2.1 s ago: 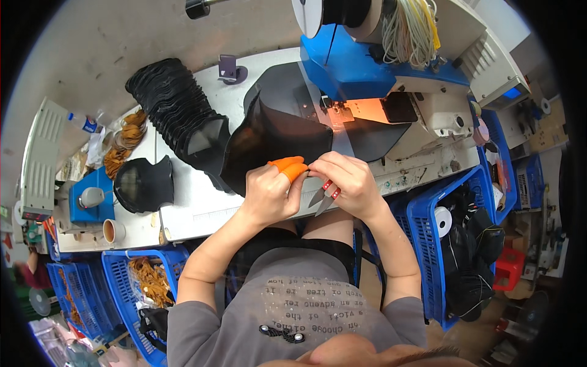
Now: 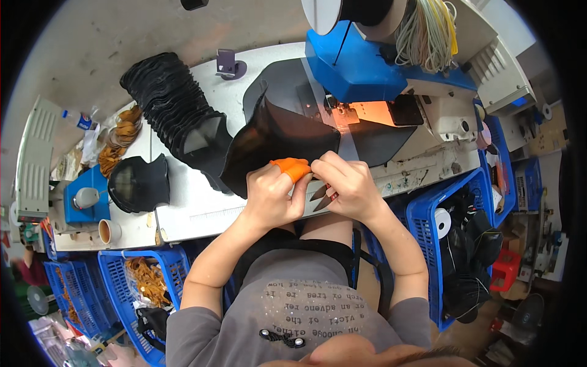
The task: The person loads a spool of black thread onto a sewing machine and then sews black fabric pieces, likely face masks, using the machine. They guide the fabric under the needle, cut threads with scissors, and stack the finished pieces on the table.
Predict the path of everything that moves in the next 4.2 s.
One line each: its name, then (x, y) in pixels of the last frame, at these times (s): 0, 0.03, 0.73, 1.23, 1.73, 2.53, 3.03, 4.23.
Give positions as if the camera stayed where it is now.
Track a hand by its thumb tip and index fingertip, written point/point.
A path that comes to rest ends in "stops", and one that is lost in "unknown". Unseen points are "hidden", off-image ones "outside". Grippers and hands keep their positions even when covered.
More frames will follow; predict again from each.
red-handled thread snips: (325, 195) (325, 196) (348, 185) (349, 181) (348, 180) (334, 187) (357, 167) (323, 202)
black fabric piece: (273, 139) (274, 140) (277, 142) (276, 141) (275, 141) (269, 137) (275, 141) (254, 185)
left hand: (305, 177)/(305, 171) (305, 178)/(304, 171) (310, 177)/(307, 172) (305, 178)/(306, 171) (307, 179)/(307, 172) (304, 177)/(305, 167) (286, 166)/(287, 163) (250, 216)/(251, 214)
right hand: (327, 181)/(317, 170) (327, 182)/(317, 170) (320, 175)/(324, 171) (319, 175)/(323, 171) (331, 178)/(319, 167) (335, 182)/(323, 165) (326, 163)/(333, 140) (297, 202)/(305, 209)

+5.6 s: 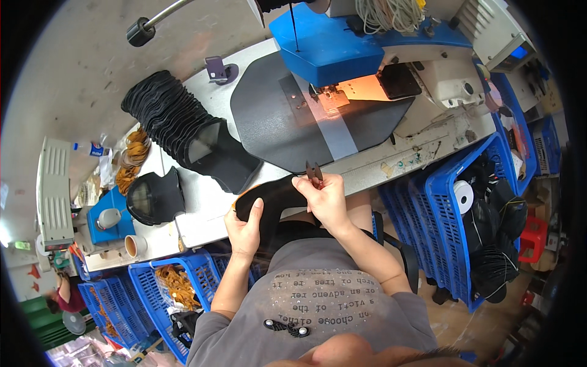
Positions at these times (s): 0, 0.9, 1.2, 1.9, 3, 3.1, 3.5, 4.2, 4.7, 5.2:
red-handled thread snips: (315, 175) (334, 190) (386, 230) (438, 296) (341, 123) (337, 120) (331, 118) (341, 124) (350, 145) (350, 144)
black fabric piece: (273, 204) (142, 192) stops
black fabric piece: (221, 156) (221, 156) (221, 156) (205, 147) (246, 97) (244, 93) (244, 74) (257, 59) (259, 58) (253, 65)
left hand: (258, 200)/(259, 193) (181, 198)/(170, 187) (210, 178)/(203, 170) (226, 154)/(223, 147) (309, 134)/(315, 112) (308, 130)/(314, 109) (302, 119)/(311, 101) (288, 108)/(297, 98) (291, 107)/(297, 97) (293, 107)/(296, 99)
right hand: (294, 178)/(299, 193) (311, 187)/(302, 186) (375, 235)/(343, 256) (434, 308)/(394, 334) (346, 128)/(336, 113) (343, 125)/(334, 111) (329, 113)/(330, 101) (336, 113)/(336, 105) (349, 131)/(344, 119) (344, 128)/(343, 121)

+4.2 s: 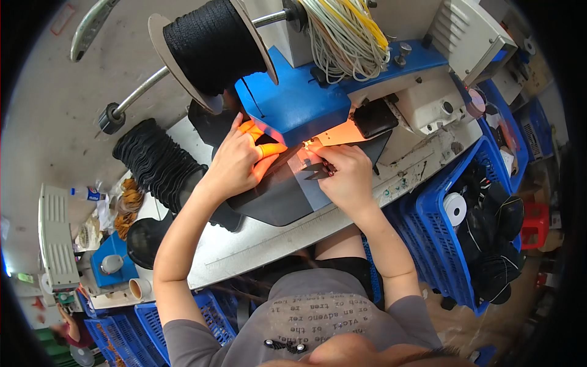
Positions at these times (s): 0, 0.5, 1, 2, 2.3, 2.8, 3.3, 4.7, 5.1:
red-handled thread snips: (320, 170) (331, 189) (331, 188) (321, 185) (320, 181) (322, 184) (340, 186) (341, 181) (314, 154)
black fabric piece: (225, 133) (225, 128) (224, 135) (239, 152) (232, 155) (227, 153) (225, 152) (237, 185) (233, 189)
left hand: (268, 158)/(276, 147) (271, 157)/(276, 146) (273, 156)/(275, 148) (278, 171)/(279, 154) (273, 178)/(281, 154) (275, 177)/(290, 156) (270, 167)/(290, 150) (286, 160)/(271, 163) (284, 170)/(268, 181)
right hand: (314, 160)/(314, 152) (329, 174)/(322, 165) (323, 173)/(321, 167) (329, 183)/(307, 166) (328, 180)/(308, 165) (329, 182)/(308, 166) (341, 181)/(323, 165) (340, 180)/(333, 163) (323, 167)/(324, 152)

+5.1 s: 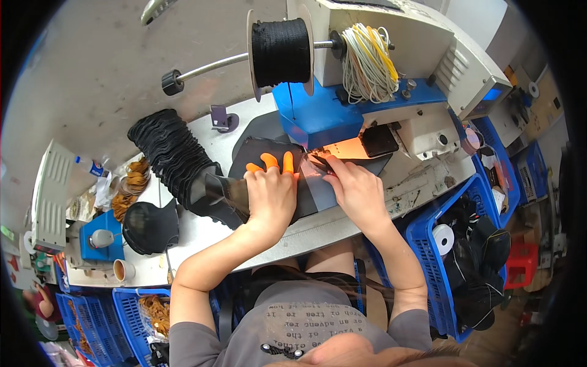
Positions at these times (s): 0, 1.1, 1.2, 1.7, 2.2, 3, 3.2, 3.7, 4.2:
red-handled thread snips: (324, 164) (265, 219) (266, 224) (301, 228) (310, 227) (312, 227) (310, 229) (340, 210) (342, 210)
black fabric piece: (242, 188) (225, 218) (221, 229) (260, 240) (273, 244) (272, 246) (271, 245) (148, 228) (148, 228)
left hand: (294, 176)/(278, 184) (206, 246)/(206, 232) (202, 248)/(205, 237) (235, 245)/(243, 246) (254, 250)/(260, 246) (253, 245)/(259, 243) (249, 246)/(257, 244) (178, 230)/(165, 221) (200, 211)/(188, 205)
right hand: (330, 178)/(333, 164) (242, 224)/(241, 214) (239, 228)/(241, 221) (273, 229)/(271, 223) (287, 225)/(285, 225) (287, 223)/(286, 228) (285, 228)/(284, 227) (319, 200)/(320, 196) (320, 199)/(323, 199)

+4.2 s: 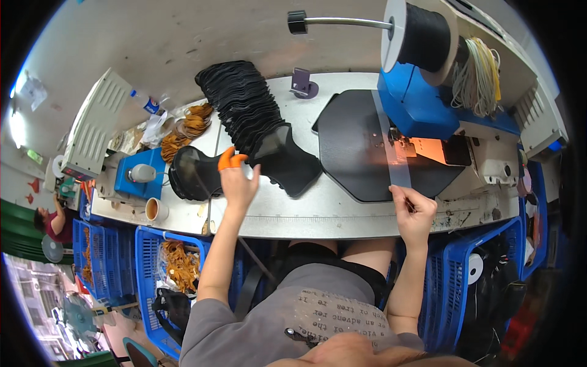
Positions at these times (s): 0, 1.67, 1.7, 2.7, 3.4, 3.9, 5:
red-handled thread snips: (409, 206) (405, 162) (405, 162) (404, 156) (431, 179) (491, 366) outside
black fabric piece: (286, 161) (335, 119) (336, 117) (339, 97) (344, 98) (337, 99) (340, 93)
left hand: (258, 169)/(247, 159) (379, 167)/(386, 148) (380, 166)/(387, 147) (371, 149)/(381, 137) (372, 148)/(380, 137) (368, 144)/(375, 132) (371, 145)/(381, 133)
right hand: (392, 188)/(395, 189) (396, 161)/(401, 154) (396, 160)/(401, 153) (397, 156)/(401, 147) (419, 165)/(420, 152) unknown

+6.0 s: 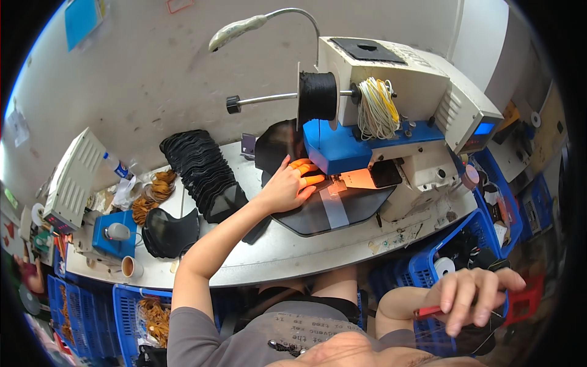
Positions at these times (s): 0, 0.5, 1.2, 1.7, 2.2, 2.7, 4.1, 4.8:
red-handled thread snips: (435, 311) (366, 269) (326, 244) stops
right hand: (503, 295)/(522, 272) (352, 262)/(345, 251) (311, 296)/(309, 294) (313, 293)/(314, 286) (314, 289)/(317, 280) (314, 297)/(317, 291) (310, 284)/(310, 278) (305, 284)/(304, 274)

